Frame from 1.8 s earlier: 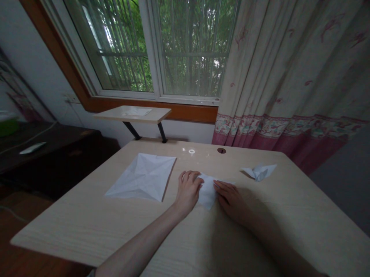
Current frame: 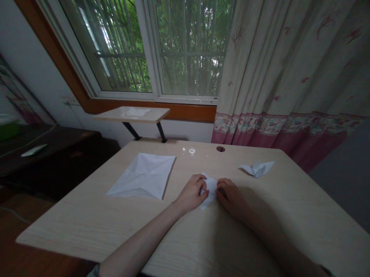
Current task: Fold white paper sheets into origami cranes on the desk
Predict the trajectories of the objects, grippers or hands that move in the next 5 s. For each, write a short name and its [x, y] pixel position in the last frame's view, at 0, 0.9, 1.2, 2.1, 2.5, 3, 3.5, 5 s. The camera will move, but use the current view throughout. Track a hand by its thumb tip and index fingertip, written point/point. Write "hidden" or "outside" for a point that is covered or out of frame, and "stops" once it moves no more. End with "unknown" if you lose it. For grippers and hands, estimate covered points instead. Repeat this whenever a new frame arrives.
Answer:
partly folded white origami paper: [210, 190] [210, 190] [210, 191] [210, 191] [211, 190] [210, 190] [211, 187] [212, 182]
left hand: [206, 192]/[206, 193] [208, 190]/[206, 189] [206, 187]/[207, 188] [205, 187]/[211, 189] [207, 195]/[211, 189] [204, 190]/[210, 189] [211, 196]/[209, 188] [205, 190]/[207, 182]
right hand: [220, 191]/[217, 192] [220, 190]/[217, 192] [223, 189]/[216, 191] [228, 194]/[215, 188] [226, 194]/[212, 184] [226, 193]/[212, 185] [223, 193]/[212, 187] [227, 189]/[218, 186]

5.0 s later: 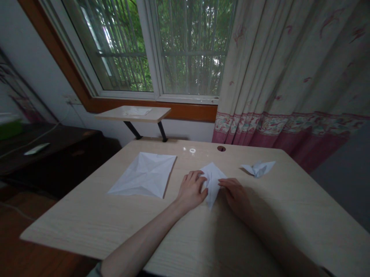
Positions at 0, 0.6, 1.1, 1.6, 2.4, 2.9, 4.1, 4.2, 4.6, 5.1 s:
left hand: [206, 190]/[208, 181] [202, 185]/[211, 183] [205, 188]/[210, 184] [204, 189]/[213, 187] [208, 189]/[213, 186] [211, 190]/[213, 186] [208, 189]/[213, 188] [208, 189]/[212, 188] [207, 189]/[211, 190] [208, 192]/[210, 191]
right hand: [228, 188]/[218, 185] [226, 190]/[217, 188] [222, 190]/[216, 190] [223, 192]/[217, 189] [220, 188]/[218, 191] [221, 188]/[219, 190] [227, 191]/[215, 188] [226, 191]/[215, 187] [225, 194]/[212, 188] [221, 195]/[211, 187]

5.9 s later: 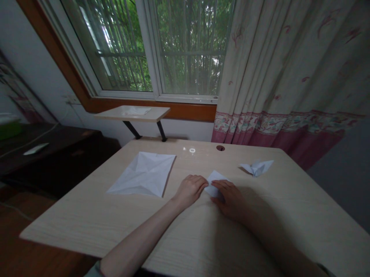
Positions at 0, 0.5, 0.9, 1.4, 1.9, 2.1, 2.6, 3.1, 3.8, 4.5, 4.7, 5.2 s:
partly folded white origami paper: [214, 184] [214, 181] [215, 180] [218, 181] [217, 176] [216, 180] [213, 182] [211, 180] [213, 184] [210, 187] stops
left hand: [208, 185]/[208, 186] [205, 191]/[210, 187] [205, 186]/[210, 187] [206, 182]/[210, 183] [208, 182]/[207, 178] [208, 185]/[207, 180] [203, 185]/[206, 182] [204, 186]/[206, 181] [201, 185]/[208, 184] stops
right hand: [213, 197]/[211, 185] [217, 192]/[212, 187] [218, 190]/[213, 185] [228, 185]/[226, 172] [228, 183]/[232, 169] [226, 184]/[224, 173] [223, 187]/[216, 183] [221, 189]/[213, 183] [222, 188]/[214, 181] [225, 193]/[215, 188] [224, 195]/[212, 186] [225, 198]/[213, 184]

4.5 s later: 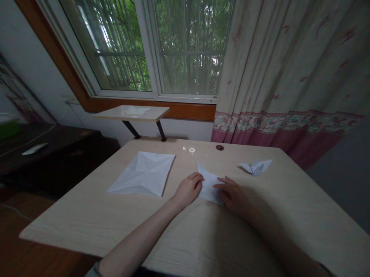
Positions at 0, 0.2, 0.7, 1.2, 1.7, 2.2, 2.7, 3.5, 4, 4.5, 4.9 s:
left hand: [200, 183]/[206, 182] [200, 184]/[207, 182] [200, 185]/[207, 181] [198, 188]/[206, 179] [199, 195]/[207, 178] [202, 197]/[207, 178] [204, 192]/[206, 176] [211, 195]/[211, 177] [210, 197]/[210, 177] [209, 197]/[210, 173] [209, 197]/[209, 173]
right hand: [224, 193]/[214, 188] [223, 194]/[212, 186] [224, 197]/[212, 184] [224, 196]/[212, 184] [225, 197]/[211, 182] [221, 195]/[211, 182] [221, 188]/[215, 177] [224, 180]/[223, 176] [225, 180]/[223, 176] [229, 179]/[223, 176] [224, 180]/[220, 179]

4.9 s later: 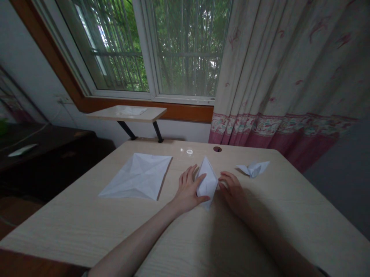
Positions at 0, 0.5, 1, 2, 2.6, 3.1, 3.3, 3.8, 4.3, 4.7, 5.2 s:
partly folded white origami paper: [207, 182] [205, 182] [205, 183] [205, 181] [205, 183] [206, 186] [206, 186] [207, 190] stops
left hand: [206, 200]/[206, 175] [206, 193]/[206, 175] [202, 189]/[203, 173] [191, 178]/[194, 175] [197, 184]/[196, 178] [198, 184]/[198, 179] [198, 186]/[200, 176] [196, 187]/[206, 184] [200, 185]/[206, 187] [202, 188]/[207, 188] [208, 197]/[208, 188]
right hand: [221, 182]/[218, 181] [220, 187]/[212, 179] [217, 189]/[208, 180] [217, 189]/[209, 181] [216, 189]/[209, 182] [216, 188]/[212, 173] [216, 188]/[210, 176] [219, 188]/[212, 181] [221, 189]/[213, 187] stops

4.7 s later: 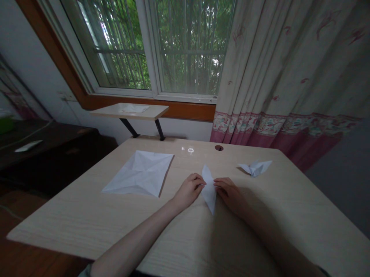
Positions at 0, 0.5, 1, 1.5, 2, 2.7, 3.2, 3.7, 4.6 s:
left hand: [203, 186]/[208, 186] [209, 195]/[209, 186] [213, 212]/[210, 189] [213, 203]/[210, 189] [202, 187]/[206, 187] [197, 191]/[206, 184] [198, 192]/[207, 183] [198, 190]/[207, 182] [201, 187]/[204, 185]
right hand: [218, 188]/[213, 186] [220, 189]/[213, 187] [220, 188]/[213, 186] [220, 189]/[213, 186] [218, 194]/[212, 185] [212, 205]/[208, 184] [222, 194]/[212, 185] [219, 190]/[213, 184] [219, 186]/[214, 174]

